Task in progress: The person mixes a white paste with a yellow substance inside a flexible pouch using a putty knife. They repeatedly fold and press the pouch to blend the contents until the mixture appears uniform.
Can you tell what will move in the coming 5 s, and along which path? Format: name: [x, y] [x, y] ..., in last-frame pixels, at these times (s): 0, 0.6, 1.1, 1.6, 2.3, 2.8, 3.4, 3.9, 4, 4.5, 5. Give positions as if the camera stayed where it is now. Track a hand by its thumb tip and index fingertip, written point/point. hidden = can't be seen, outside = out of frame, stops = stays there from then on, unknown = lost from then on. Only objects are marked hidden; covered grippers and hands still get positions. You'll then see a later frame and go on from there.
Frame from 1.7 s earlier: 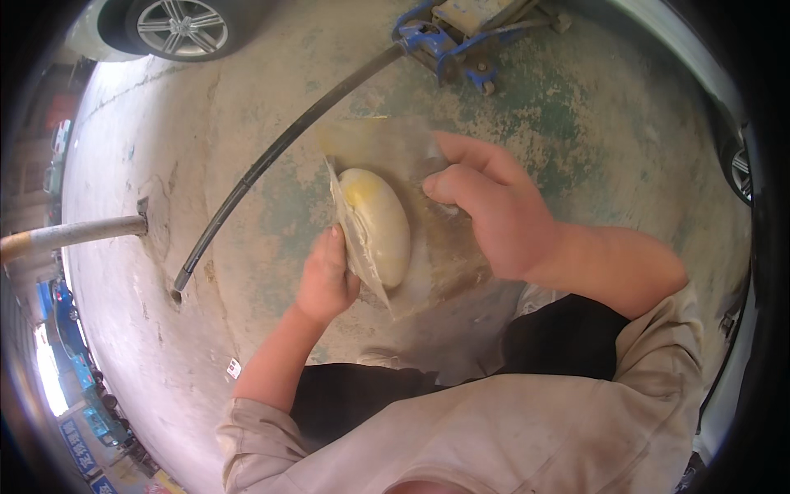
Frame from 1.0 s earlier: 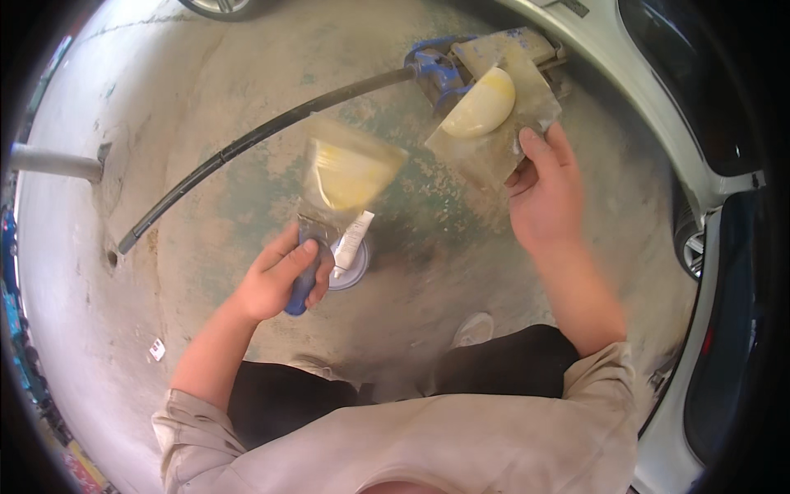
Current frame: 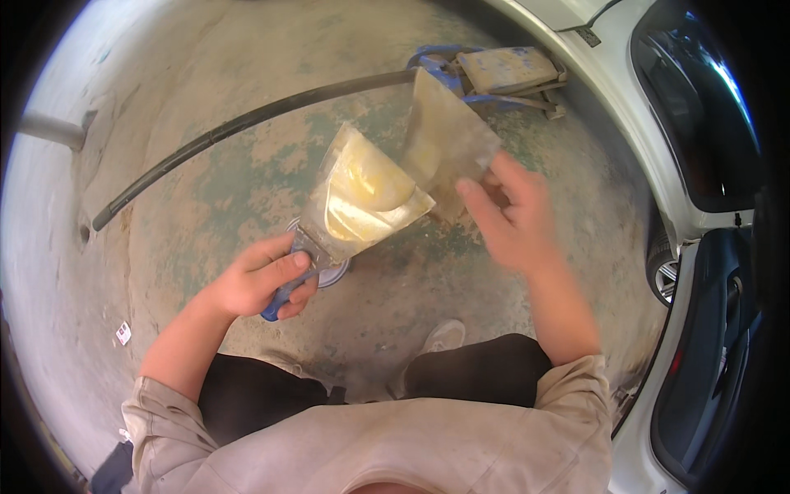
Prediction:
blue-handled putty knife: [343, 221] [339, 219] [341, 221] [321, 180] [325, 224] [358, 221] [357, 237] [345, 227] [337, 211] [319, 195] [333, 210]
flat rectangular filler spreader: [447, 142] [448, 190] [430, 176] [408, 196] [388, 221] [452, 210] [442, 171] [440, 179] [394, 244] [491, 175] [396, 241]
left hand: [302, 251]/[324, 260] [302, 246]/[323, 265] [305, 252]/[325, 261] [306, 228]/[329, 226] [333, 254]/[341, 198] [307, 240]/[341, 212] [327, 267]/[345, 271] [303, 264]/[331, 264] [297, 251]/[330, 257] [288, 231]/[315, 237] [297, 247]/[321, 252]
right hand: [460, 203]/[452, 177] [472, 175]/[443, 160] [441, 221]/[429, 184] [425, 199]/[416, 186] [416, 201]/[386, 187] [488, 191]/[453, 161] [459, 207]/[446, 171] [454, 233]/[446, 215] [419, 253]/[410, 240] [514, 186]/[503, 140] [434, 252]/[411, 235]

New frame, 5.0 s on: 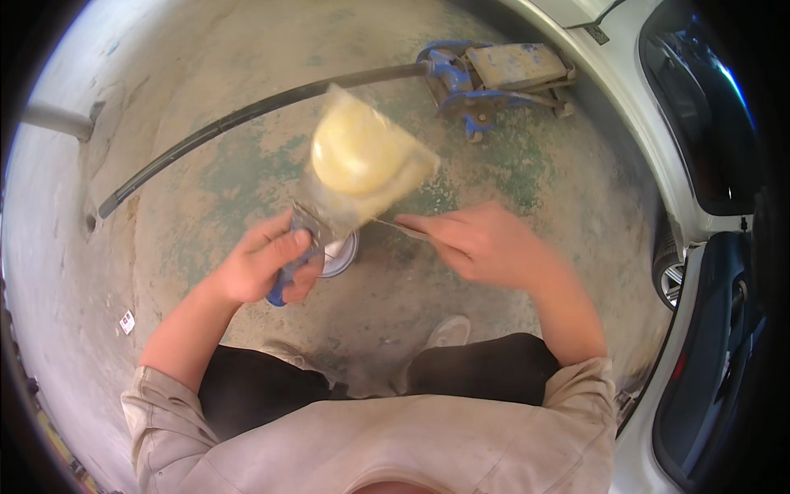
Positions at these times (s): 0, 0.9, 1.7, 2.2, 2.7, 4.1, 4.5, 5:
blue-handled putty knife: [339, 195] [348, 205] [315, 154] [314, 162] [332, 189] [362, 200] [347, 198] [352, 198]
flat rectangular filler spreader: [402, 228] [501, 122] [351, 153] [339, 151] [411, 106] [502, 78] [415, 135] [461, 113]
left hand: [302, 231]/[326, 238] [318, 236]/[334, 243] [340, 212]/[342, 204] [330, 229]/[334, 219] [308, 254]/[319, 244] [330, 233]/[351, 244] [319, 239]/[340, 242] [317, 245]/[340, 249]
right hand: [440, 241]/[418, 223] [517, 150]/[509, 134] [417, 193]/[371, 139] [392, 191]/[349, 149] [451, 144]/[425, 114] [516, 133]/[506, 104] [454, 169]/[416, 127] [484, 174]/[470, 150]

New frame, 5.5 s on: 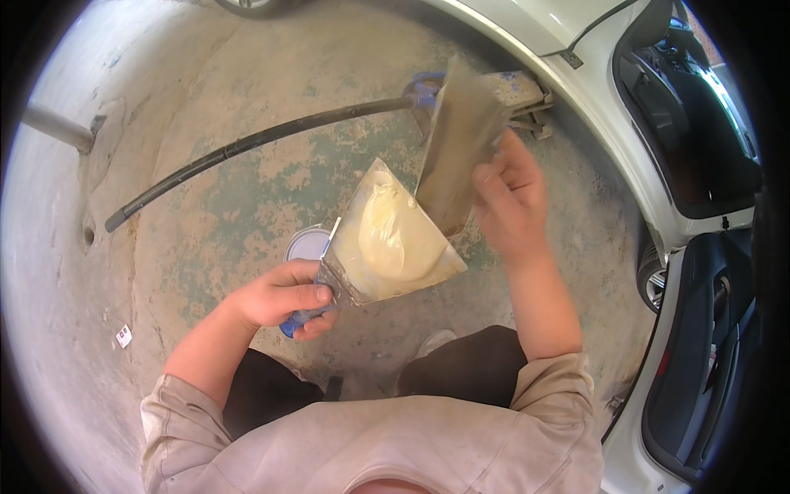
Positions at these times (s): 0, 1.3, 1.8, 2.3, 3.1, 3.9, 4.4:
blue-handled putty knife: [367, 258] [351, 227] [392, 251] [356, 221] [329, 196] [341, 216] [370, 239]
flat rectangular filler spreader: [462, 146] [431, 183] [437, 159] [470, 136] [356, 186] [415, 170] [370, 158]
left hand: [322, 289]/[343, 300] [315, 265]/[339, 268] [350, 292]/[374, 300] [325, 261]/[344, 271] [342, 239]/[349, 230] [321, 268]/[324, 272] [327, 258]/[353, 210]
right hand: [481, 163]/[470, 121] [444, 221]/[437, 195] [424, 175]/[391, 163] [483, 168]/[495, 128] [388, 223]/[359, 191] [445, 195]/[437, 184] [414, 182]/[396, 176]

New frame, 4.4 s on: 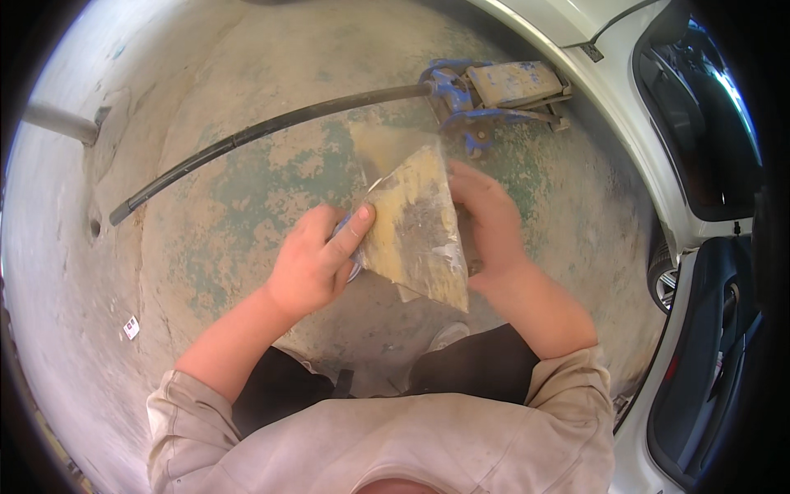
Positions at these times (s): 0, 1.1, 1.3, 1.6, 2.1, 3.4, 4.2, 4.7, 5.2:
blue-handled putty knife: [390, 235] [372, 213] [351, 179] [353, 187] [356, 193] [386, 224] [351, 191] [360, 196] [336, 181]
flat rectangular filler spreader: [393, 148] [435, 155] [461, 121] [389, 177] [394, 158] [552, 123] [382, 197] [404, 171] [414, 190]
left hand: [342, 253]/[374, 204] [340, 255]/[357, 256] [339, 225]/[356, 227] [351, 228]/[360, 233] [344, 232]/[357, 236] [358, 262]/[382, 256] [350, 235]/[357, 239] [347, 241]/[361, 240] [343, 250]/[349, 229]
right hand: [441, 176]/[421, 168] [466, 197]/[449, 169] [480, 180]/[467, 144] [422, 223]/[395, 176] [451, 192]/[424, 154] [562, 165]/[559, 140] [419, 238]/[392, 193] [453, 204]/[429, 168] [434, 188]/[421, 184]

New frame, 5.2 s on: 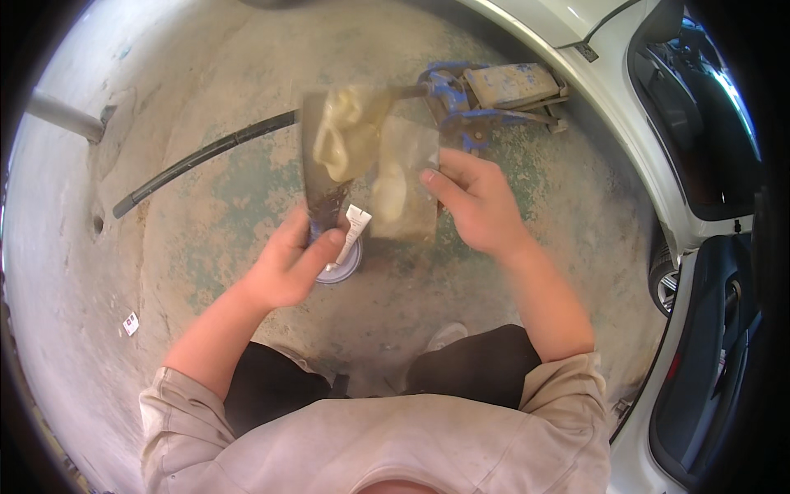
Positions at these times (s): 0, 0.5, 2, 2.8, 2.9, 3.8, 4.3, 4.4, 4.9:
blue-handled putty knife: [331, 170] [373, 195] [359, 194] [369, 211] [371, 204] [347, 176] [365, 203] [362, 201] [340, 187]
flat rectangular filler spreader: [405, 179] [450, 166] [507, 124] [427, 164] [438, 151] [375, 176] [418, 126] [419, 132] [405, 177]
left hand: [336, 236]/[342, 217] [323, 227]/[352, 176] [326, 235]/[347, 240] [336, 246]/[347, 256] [337, 246]/[351, 255] [348, 215]/[353, 222] [341, 239]/[344, 251] [334, 238]/[338, 250] [339, 219]/[341, 171]
right hand: [424, 177]/[413, 174] [474, 146]/[451, 134] [539, 129]/[525, 113] [461, 213]/[447, 173] [467, 194]/[457, 158] [406, 215]/[379, 177] [447, 166]/[430, 130] [453, 176]/[433, 148] [434, 160]/[414, 157]

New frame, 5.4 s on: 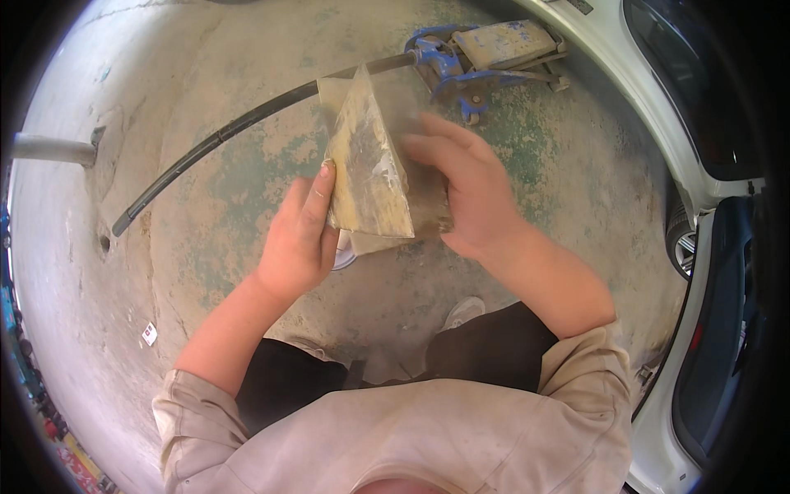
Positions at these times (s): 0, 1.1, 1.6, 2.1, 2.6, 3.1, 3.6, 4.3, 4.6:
blue-handled putty knife: [358, 180] [356, 192] [334, 163] [316, 157] [313, 146] [325, 153] [327, 172] [368, 174] [364, 183]
flat rectangular filler spreader: [410, 148] [426, 113] [465, 76] [439, 101] [348, 143] [345, 155] [411, 133] [448, 116] [472, 56]
left hand: [327, 221]/[329, 159] [321, 241]/[340, 240] [318, 214]/[339, 209] [299, 208]/[324, 197] [325, 196]/[337, 195] [330, 203]/[344, 205] [300, 222]/[319, 223] [324, 214]/[334, 167] [341, 221]/[359, 227]
right hand: [416, 136]/[393, 134] [459, 164]/[444, 132] [496, 90]/[482, 66] [464, 121]/[451, 100] [382, 188]/[341, 142] [377, 185]/[337, 155] [433, 147]/[434, 146] [474, 103]/[453, 90] [487, 117]/[478, 94]

